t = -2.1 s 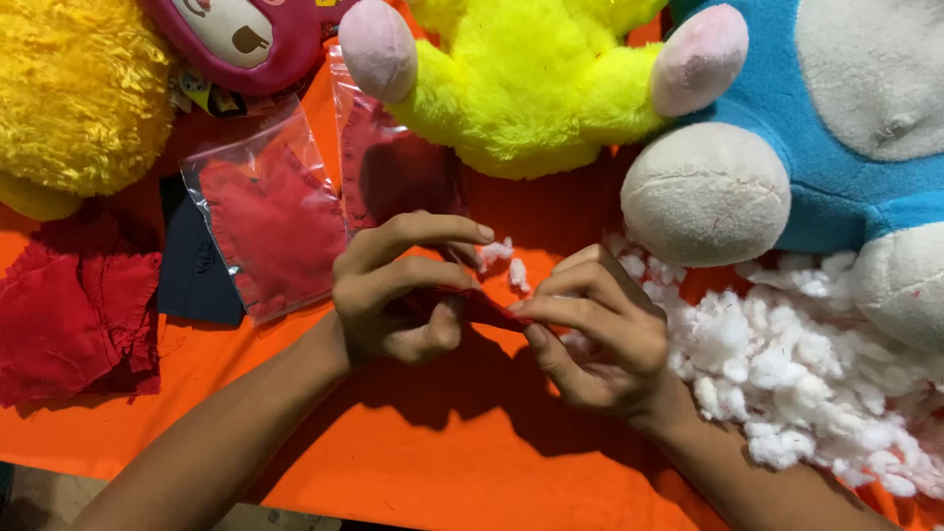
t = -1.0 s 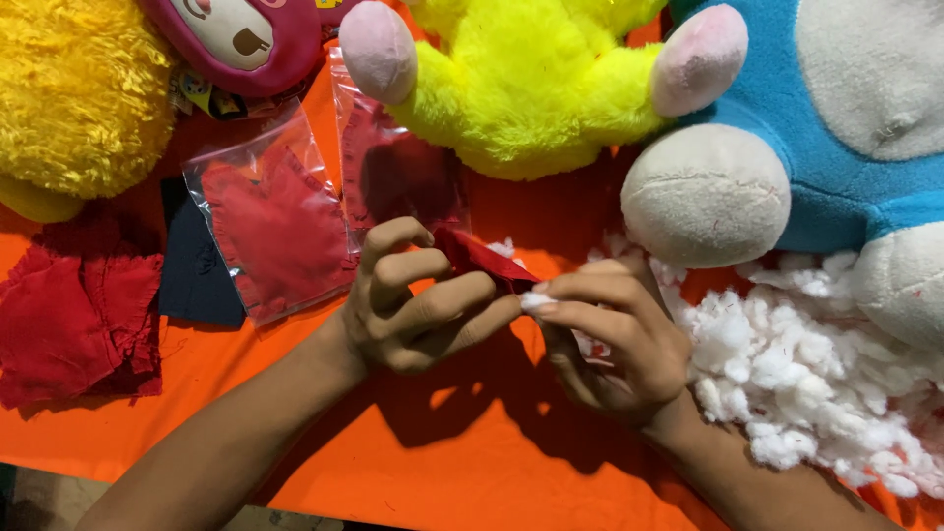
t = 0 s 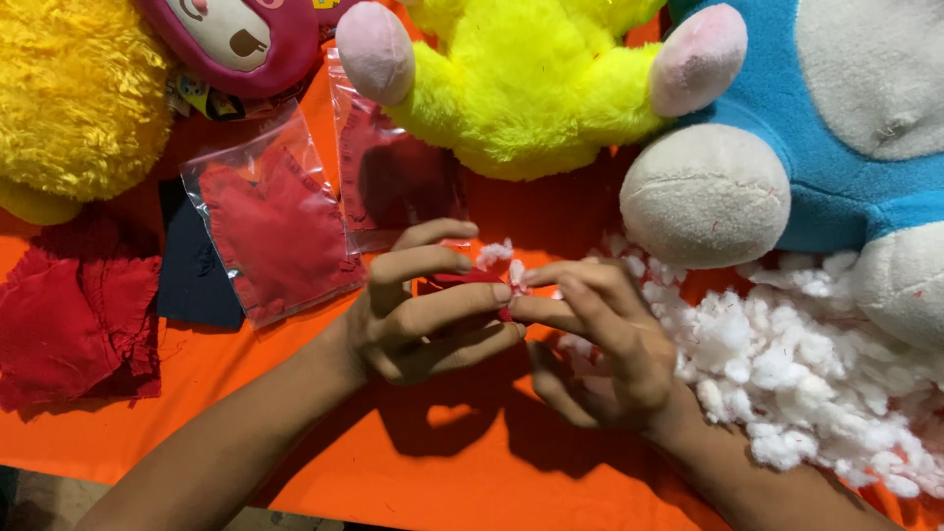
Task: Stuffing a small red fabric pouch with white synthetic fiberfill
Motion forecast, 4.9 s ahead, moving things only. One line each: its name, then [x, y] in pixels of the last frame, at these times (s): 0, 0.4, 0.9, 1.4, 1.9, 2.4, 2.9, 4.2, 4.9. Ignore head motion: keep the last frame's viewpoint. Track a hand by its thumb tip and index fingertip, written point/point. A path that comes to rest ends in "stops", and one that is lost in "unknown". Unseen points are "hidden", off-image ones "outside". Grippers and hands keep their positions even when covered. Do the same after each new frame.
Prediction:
small red fabric pouch: [466, 289] [471, 292] [494, 313] [489, 331] [507, 319] [515, 331] [508, 334] [469, 294] [478, 302]
white fiberfill tuft: [501, 260] [501, 260] [501, 260] [501, 260] [501, 260] [501, 260] [501, 260] [556, 319] [541, 335]
left hand: [524, 318]/[505, 306] [500, 307]/[488, 257] [493, 311]/[497, 289] [510, 344]/[516, 348] [491, 308]/[503, 293] [497, 326]/[503, 319] [485, 331]/[493, 315] [440, 267]/[421, 259] [457, 284]/[431, 272]
right hand: [534, 367]/[569, 285] [528, 331]/[551, 291] [521, 334]/[524, 314] [495, 349]/[516, 345] [490, 323]/[496, 327] [482, 326]/[499, 334] [493, 340]/[509, 346] [566, 335]/[578, 327] [563, 328]/[537, 296]

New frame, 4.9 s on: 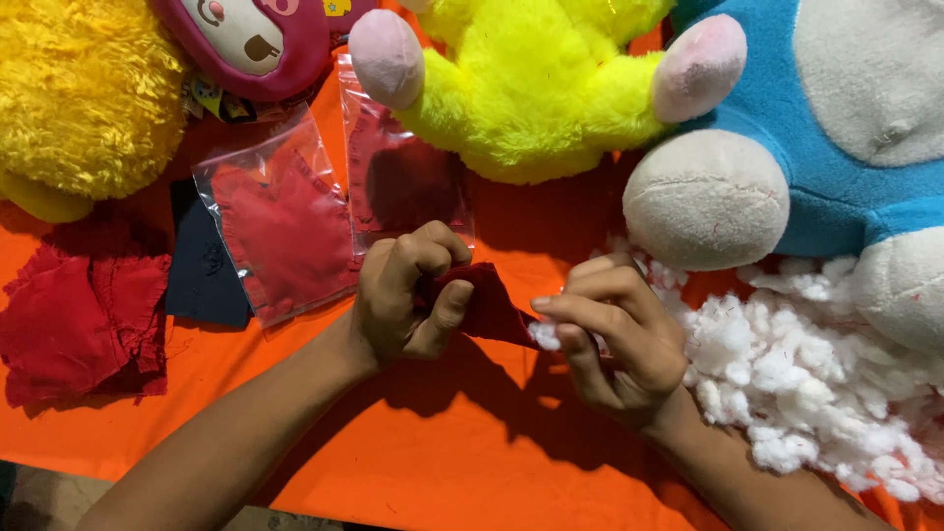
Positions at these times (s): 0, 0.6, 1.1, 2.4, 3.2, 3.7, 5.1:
small red fabric pouch: [484, 304] [484, 298] [498, 312] [513, 336] [505, 333] [504, 324] [484, 234]
white fiberfill tuft: [547, 335] [537, 311] hidden hidden hidden hidden hidden
left hand: [463, 286]/[438, 274] [461, 284]/[440, 270] [474, 299]/[452, 285] [495, 342]/[514, 321] [505, 330]/[514, 318] [506, 340]/[517, 299] [446, 244]/[447, 224]
right hand: [568, 330]/[542, 298] [557, 327]/[551, 308] [524, 340]/[540, 287] [549, 344]/[513, 346] [502, 365]/[528, 302] [538, 341]/[513, 290] [571, 280]/[569, 259]

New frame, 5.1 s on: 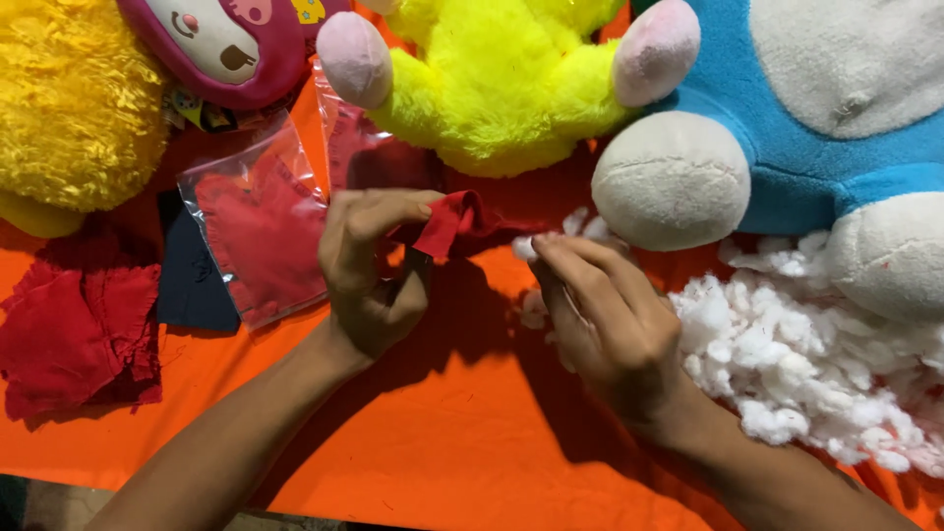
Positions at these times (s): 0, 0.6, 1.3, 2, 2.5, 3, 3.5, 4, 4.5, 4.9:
small red fabric pouch: [460, 227] [472, 289] [482, 315] [489, 324] [420, 224] [452, 280] [463, 311] [467, 316] [469, 325] [470, 335]
white fiberfill tuft: [525, 248] [529, 313] hidden hidden hidden hidden hidden hidden hidden hidden
white fiberfill tuft: hidden hidden hidden hidden [544, 305] [541, 311] [493, 303] [501, 316] hidden hidden
left hand: [424, 239]/[422, 218] [442, 309]/[460, 269] [446, 320]/[482, 292] [451, 331]/[499, 305] [357, 203]/[376, 200] [404, 283]/[419, 257] [443, 323]/[460, 284] [446, 346]/[467, 294] [435, 336]/[470, 301] [452, 334]/[473, 312]
right hand: [546, 267]/[542, 246] [536, 343]/[548, 331] [496, 346]/[536, 327] [521, 315]/[493, 268] [476, 356]/[539, 259] [554, 331]/[564, 302] [510, 336]/[487, 317] [510, 343]/[538, 310] [505, 372]/[538, 312] [500, 353]/[489, 321]

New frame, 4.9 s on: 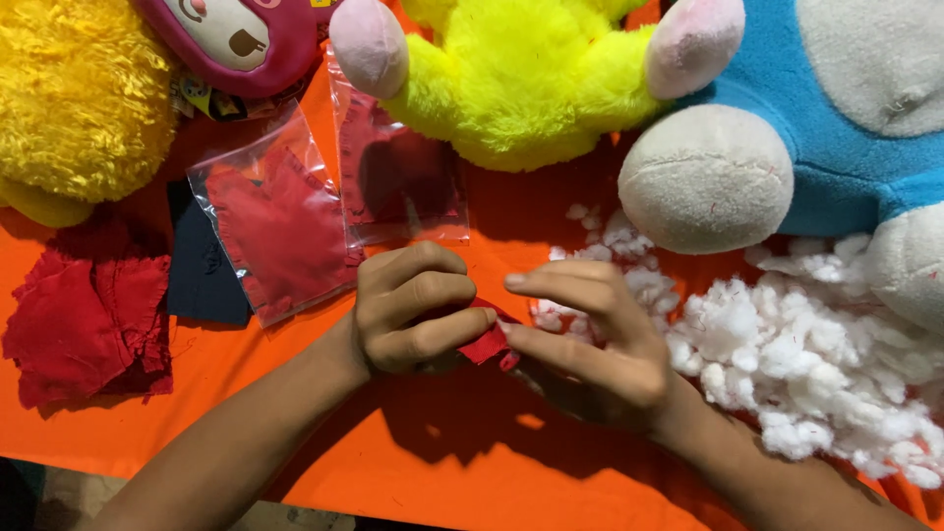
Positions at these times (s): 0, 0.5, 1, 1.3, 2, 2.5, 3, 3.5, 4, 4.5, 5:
small red fabric pouch: [484, 339] [487, 317] [503, 331] [501, 334] [510, 329] [510, 328] [484, 312] [474, 271] [472, 289] [472, 298] [477, 311]
left hand: [465, 339]/[487, 314] [455, 326]/[476, 296] [499, 352]/[521, 316] [481, 336]/[501, 323] [500, 327]/[499, 322] [494, 342]/[515, 286] [469, 319]/[491, 288] [442, 290]/[444, 252] [440, 311]/[444, 269] [445, 316]/[451, 275] [452, 324]/[458, 289]
right hand: [515, 359]/[504, 325] [534, 351]/[515, 323] [510, 331]/[532, 348] [527, 335]/[540, 356] [498, 368]/[545, 366] [521, 371]/[574, 373] [535, 350]/[518, 339] [559, 277]/[547, 237] [576, 338]/[596, 330] [575, 350]/[603, 330] [547, 348]/[543, 314]

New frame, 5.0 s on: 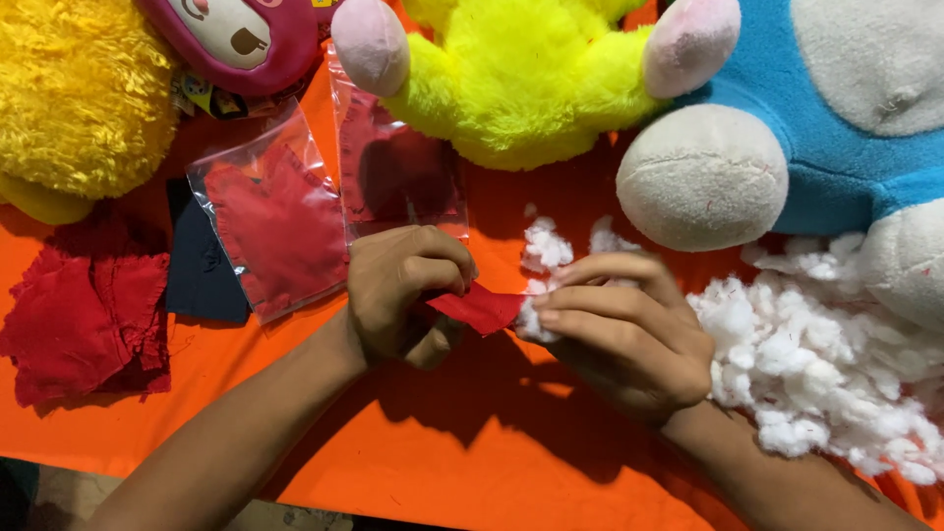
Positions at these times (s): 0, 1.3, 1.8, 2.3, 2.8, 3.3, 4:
small red fabric pouch: [476, 308] [480, 309] [481, 315] [483, 311] [483, 315] [501, 330] [502, 332]
white fiberfill tuft: [537, 314] [516, 308] [509, 331] [508, 326] hidden hidden hidden
left hand: [452, 321]/[458, 286] [465, 331]/[474, 299] [462, 335]/[479, 298] [471, 327]/[479, 297] [467, 336]/[489, 293] [490, 340]/[523, 319] [493, 334]/[528, 316]
right hand: [546, 345]/[542, 311] [505, 321]/[500, 317] [522, 308]/[506, 324] [521, 318]/[495, 314] [547, 316]/[513, 327] [518, 318]/[520, 317] [508, 330]/[526, 345]

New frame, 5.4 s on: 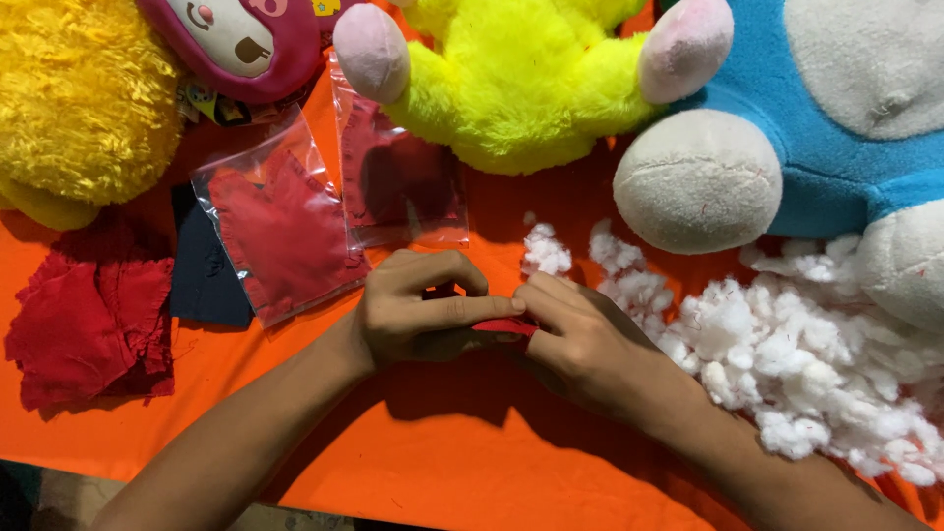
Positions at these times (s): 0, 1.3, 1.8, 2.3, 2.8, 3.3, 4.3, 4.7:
small red fabric pouch: [499, 323] [470, 280] [477, 286] [490, 294] [481, 277] [487, 282] [489, 312] [487, 306]
white fiberfill tuft: hidden hidden [544, 251] [563, 278] [542, 305] [536, 306] hidden hidden
left hand: [495, 332]/[520, 305] [498, 309]/[487, 246] [471, 293]/[485, 261] [482, 327]/[504, 265] [476, 275]/[483, 259] [483, 290]/[490, 270] [505, 334]/[526, 290] [498, 317]/[504, 286]
right hand: [510, 324]/[534, 349] [531, 309]/[536, 288] [574, 258]/[565, 229] [579, 321]/[597, 290] [539, 335]/[565, 321] [539, 314]/[575, 280] [528, 302]/[528, 277] [520, 315]/[514, 284]

